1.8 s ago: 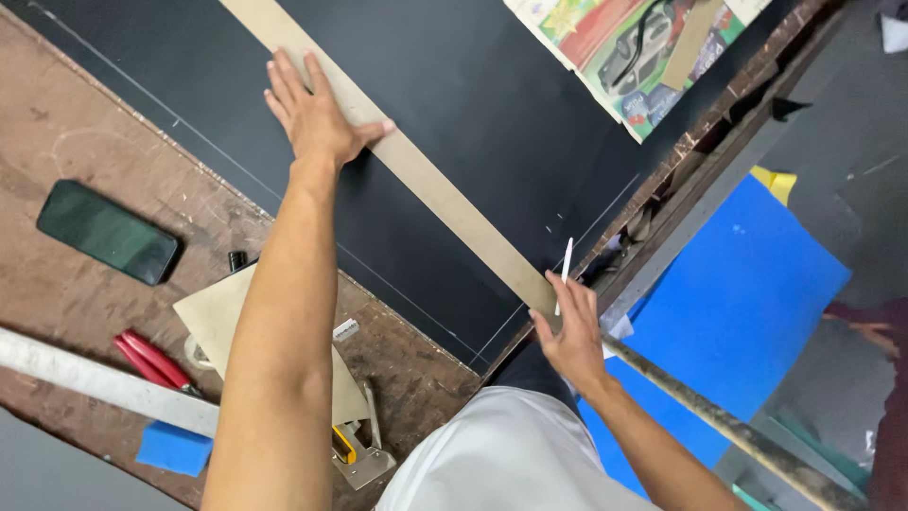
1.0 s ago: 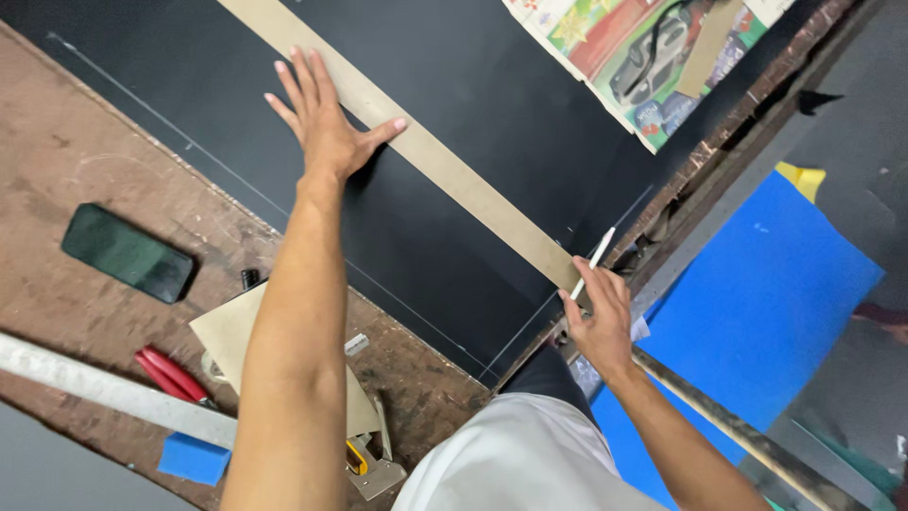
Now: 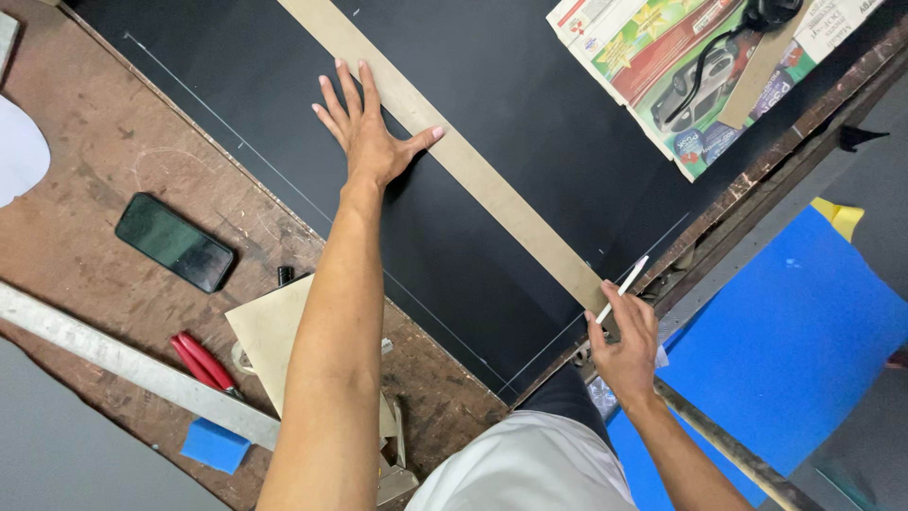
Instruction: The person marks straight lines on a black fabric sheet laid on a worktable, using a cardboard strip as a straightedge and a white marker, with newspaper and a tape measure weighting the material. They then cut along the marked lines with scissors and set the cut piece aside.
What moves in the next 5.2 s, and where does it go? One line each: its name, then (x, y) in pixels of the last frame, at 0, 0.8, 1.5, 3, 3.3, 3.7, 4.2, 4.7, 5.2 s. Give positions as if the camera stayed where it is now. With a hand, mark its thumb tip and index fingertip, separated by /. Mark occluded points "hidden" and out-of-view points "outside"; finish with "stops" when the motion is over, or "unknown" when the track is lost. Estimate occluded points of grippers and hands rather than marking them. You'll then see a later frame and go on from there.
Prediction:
long cardboard strip: (406, 108) (407, 109) (419, 115) (352, 56) (355, 62) (377, 89) (400, 106) (401, 92) (407, 92)
white marker: (621, 290) (619, 288) (623, 284) hidden hidden (634, 319) (611, 266) stops
left hand: (446, 139)/(358, 63) (443, 135)/(356, 58) (448, 149)/(355, 58) (417, 126)/(323, 37) (418, 130)/(322, 40) (424, 143)/(328, 54) (428, 141)/(339, 59) (435, 139)/(348, 49) (438, 140)/(355, 48)
right hand: (589, 316)/(603, 285) (585, 315)/(599, 283) (587, 313)/(604, 279) outside unknown

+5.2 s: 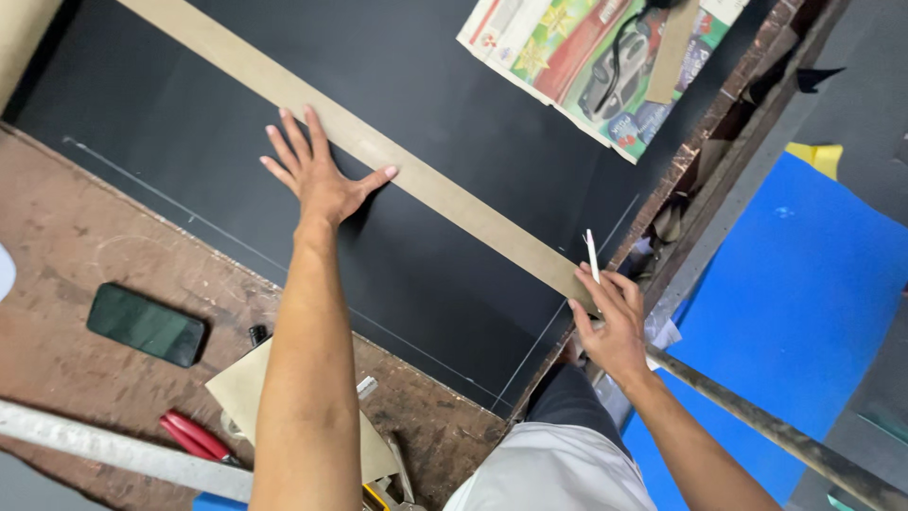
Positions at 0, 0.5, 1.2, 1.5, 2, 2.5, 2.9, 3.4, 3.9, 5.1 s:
white marker: (593, 264) (594, 259) (594, 265) (595, 265) (593, 265) (595, 264) (596, 262) (588, 262) (584, 239) hidden
right hand: (571, 306)/(578, 270) (573, 300)/(580, 266) (572, 301)/(579, 268) (572, 301)/(578, 267) (572, 301)/(576, 268) (572, 300)/(578, 265) (572, 299)/(578, 266) (572, 300)/(575, 271) (589, 271)/(575, 245) unknown

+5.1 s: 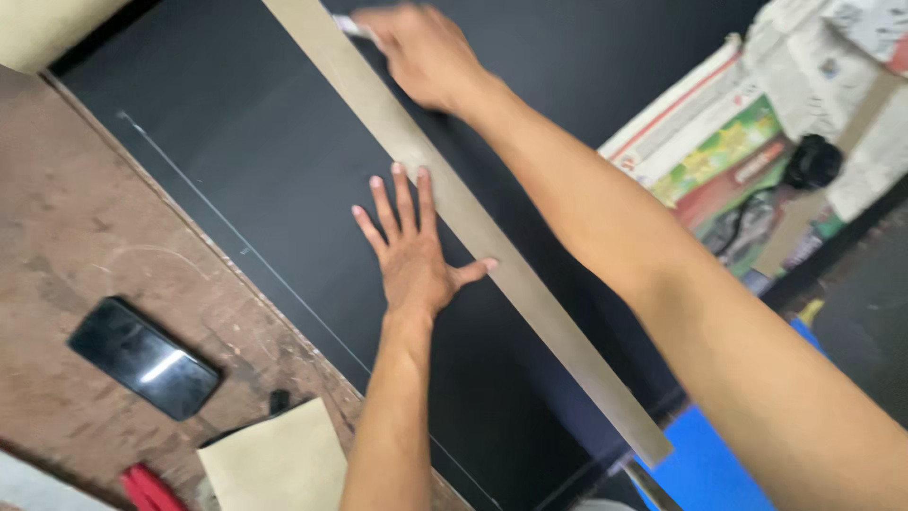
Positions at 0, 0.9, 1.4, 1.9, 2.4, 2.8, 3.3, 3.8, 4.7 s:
long cardboard strip: (433, 182) (534, 297) (669, 146) (664, 9) outside stops
short cardboard strip: (837, 149) (837, 149) (837, 149) (837, 149) (808, 210) (520, 189) (400, 167) stops
white marker: hidden (682, 459) outside outside (851, 125) (558, 125) (413, 84) (435, 89) (433, 83)
left hand: (498, 275)/(415, 171) (608, 414)/(533, 332) (771, 257)/(765, 237) (824, 248)/(825, 206) (855, 333)/(814, 275) (453, 308)/(430, 259) (364, 225)/(310, 223) (362, 230)/(315, 222) (394, 170)/(315, 224)

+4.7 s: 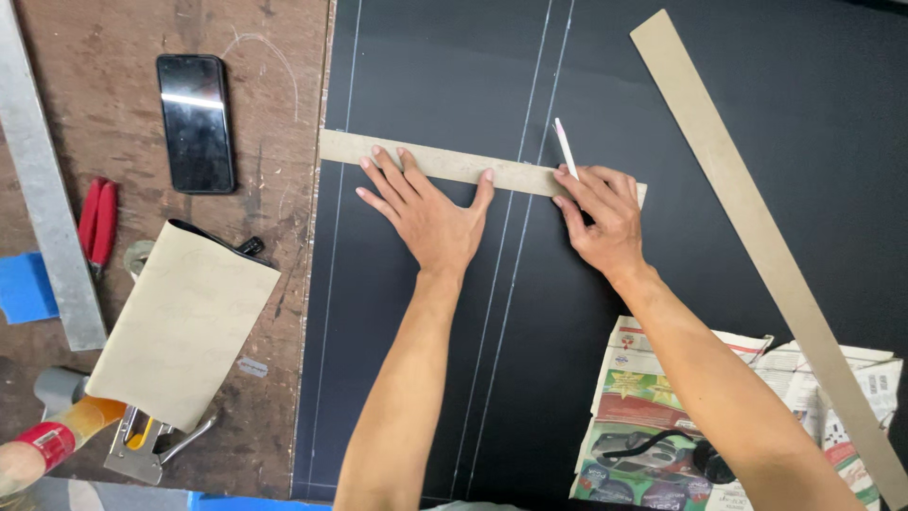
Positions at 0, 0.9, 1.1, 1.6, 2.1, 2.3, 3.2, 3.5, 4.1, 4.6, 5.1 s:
short cardboard strip: (481, 170) (496, 168) (492, 168) (489, 169) (492, 169) (497, 169) (513, 173) (510, 172) (499, 174) (483, 67) (477, 24)
white marker: (567, 155) (559, 146) (557, 150) (561, 156) (557, 157) (569, 156) (374, 127) (362, 123) (540, 154) (662, 72) (668, 24)
left hand: (483, 177)/(397, 151) (497, 175)/(397, 152) (496, 175)/(397, 151) (498, 175)/(398, 152) (499, 175)/(398, 152) (496, 175)/(397, 153) (504, 189)/(393, 153) (504, 186)/(394, 153) (500, 188)/(400, 148) (503, 70)/(402, 18) (485, 7)/outside
right hand: (557, 197)/(558, 169) (556, 139)/(547, 143) (543, 155)/(538, 152) (543, 165)/(537, 158) (541, 165)/(535, 157) (552, 163)/(547, 157) (348, 129)/(332, 120) (333, 123)/(316, 117) (514, 171)/(507, 140) (636, 99)/(641, 63) (648, 46)/(645, 15)

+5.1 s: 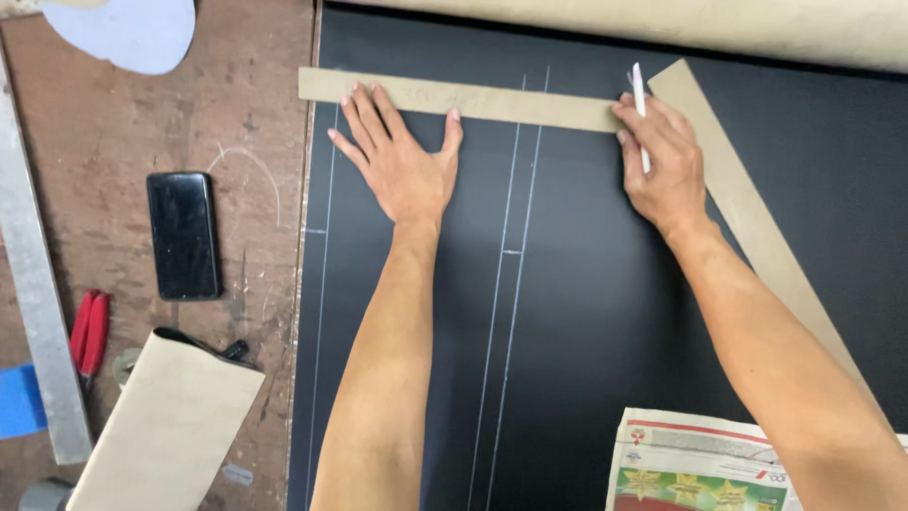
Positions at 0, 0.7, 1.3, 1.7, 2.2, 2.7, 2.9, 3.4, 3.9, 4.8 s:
short cardboard strip: (465, 101) (469, 102) (469, 98) (456, 98) (429, 103) (423, 107) (404, 126) (456, 503) outside outside
white marker: (641, 114) (641, 116) (654, 113) (610, 76) (574, 81) (347, 61) (514, 99) (577, 439) outside outside
left hand: (455, 110)/(368, 82) (459, 107)/(367, 83) (462, 111)/(367, 85) (461, 111)/(365, 85) (460, 111)/(365, 86) (460, 123)/(361, 78) (456, 114)/(361, 81) (426, 462)/(371, 428) outside outside
right hand: (624, 133)/(617, 107) (622, 133)/(617, 107) (627, 132)/(634, 95) (599, 69)/(583, 68) (547, 68)/(536, 72) (304, 50)/(296, 44) (485, 92)/(470, 77) (558, 455)/(560, 432) outside outside

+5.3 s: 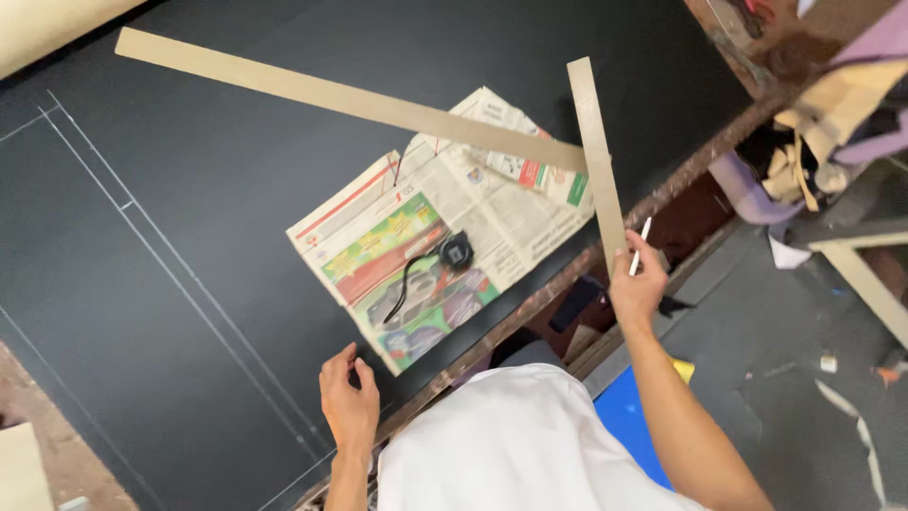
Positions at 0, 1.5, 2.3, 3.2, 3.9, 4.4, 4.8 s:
short cardboard strip: (600, 170) (612, 61) (622, 79) (622, 79) (622, 79) (622, 79) hidden
white marker: (640, 246) (621, 74) hidden outside (384, 200) (404, 351) (365, 384)
newspaper sheet: (443, 224) (443, 224) (442, 215) (460, 106) (219, 296) (232, 300) (199, 310)
black tape measure: (455, 253) (455, 253) (552, 276) (534, 258) stops
left hand: (362, 360)/(354, 346) (472, 266)/(418, 258) (573, 289)/(548, 260) (443, 220)/(413, 193) (331, 356)/(290, 350) (254, 305)/(204, 271) (231, 366)/(164, 282)
right hand: (621, 252)/(631, 234) (592, 109)/(603, 85) (501, 126)/(502, 123) outside (382, 204)/(367, 150) (393, 360)/(387, 351) (350, 398)/(368, 390)

